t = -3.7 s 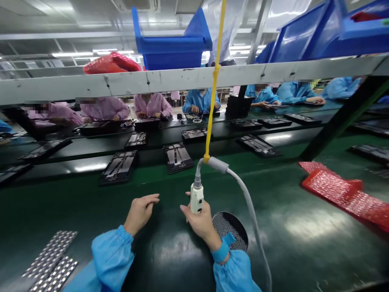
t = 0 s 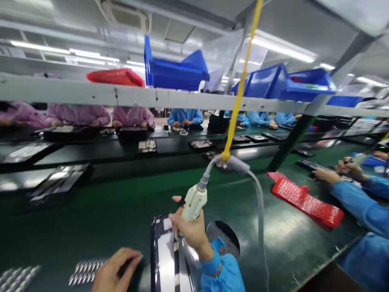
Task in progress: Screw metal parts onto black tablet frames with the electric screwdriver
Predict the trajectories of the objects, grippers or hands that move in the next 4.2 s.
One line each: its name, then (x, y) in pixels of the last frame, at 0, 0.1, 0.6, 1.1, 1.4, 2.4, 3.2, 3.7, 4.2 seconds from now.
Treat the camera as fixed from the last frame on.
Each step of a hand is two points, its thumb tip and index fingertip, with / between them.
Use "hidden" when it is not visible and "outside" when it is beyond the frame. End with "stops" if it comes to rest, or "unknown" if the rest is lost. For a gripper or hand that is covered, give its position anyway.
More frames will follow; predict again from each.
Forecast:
white electric screwdriver: (194, 204) (197, 198) (191, 201) (168, 209) (166, 210) (190, 205) (209, 206) (209, 207) (215, 208)
small strip of metal parts: (88, 271) (88, 271) (88, 271) (88, 271) (88, 271) (88, 271) (92, 269) (100, 266) (107, 262)
right hand: (170, 212)/(175, 196) (170, 213)/(175, 196) (164, 215)/(169, 197) (145, 222)/(150, 205) (145, 223)/(148, 208) (165, 215)/(172, 197) (189, 214)/(193, 201) (191, 216)/(192, 207) (194, 216)/(196, 203)

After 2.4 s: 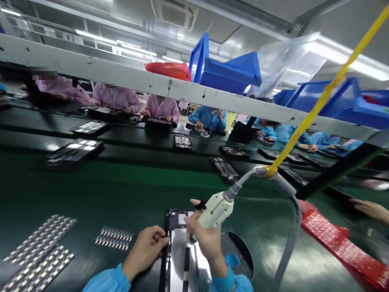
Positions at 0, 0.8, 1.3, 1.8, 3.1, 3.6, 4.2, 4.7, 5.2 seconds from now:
white electric screwdriver: (215, 212) (230, 217) (230, 219) (236, 221) (247, 225) (242, 217) (199, 202) (201, 203) (194, 203)
small strip of metal parts: (114, 238) (110, 239) (117, 238) (124, 238) hidden (108, 236) stops
left hand: (171, 238)/(167, 239) (104, 236)/(102, 229) unknown
right hand: (189, 213)/(196, 197) (208, 220)/(212, 207) (210, 222)/(212, 213) (214, 223)/(216, 211) (228, 225)/(230, 219) (215, 217)/(218, 202) (177, 208)/(181, 197) (176, 208)/(182, 195) (171, 209)/(178, 194)

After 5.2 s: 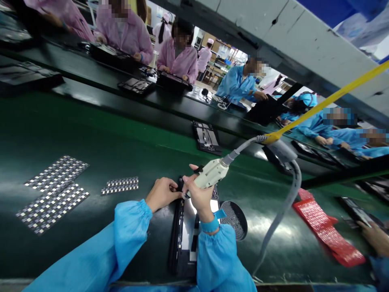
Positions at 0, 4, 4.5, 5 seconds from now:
white electric screwdriver: (210, 174) (208, 189) (222, 187) (233, 186)
right hand: (185, 176)/(193, 162) (201, 191)/(197, 181) (210, 193)/(214, 187) (217, 195)/(219, 185)

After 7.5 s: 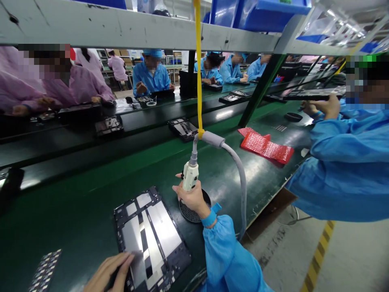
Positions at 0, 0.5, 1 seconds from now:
right hand: (173, 187)/(176, 177) (174, 187)/(176, 176) (158, 186)/(165, 169)

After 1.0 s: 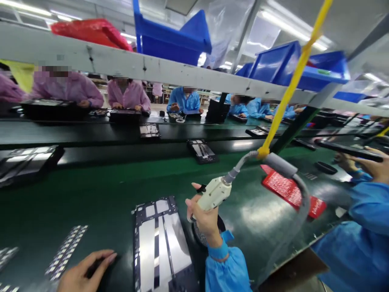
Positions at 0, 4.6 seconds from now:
right hand: (188, 197)/(194, 183) (187, 201)/(189, 193)

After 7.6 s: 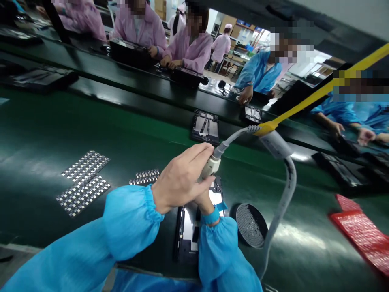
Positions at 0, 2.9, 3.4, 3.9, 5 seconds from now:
white electric screwdriver: (210, 166) (202, 174) (199, 171) (203, 171) (194, 171)
black tablet frame: (196, 221) (196, 221) (196, 221) (196, 221) (197, 212)
left hand: (212, 175)/(218, 150) (210, 181)/(210, 162) (206, 178)/(205, 162) (208, 181)/(207, 159) (201, 271)/(206, 253)

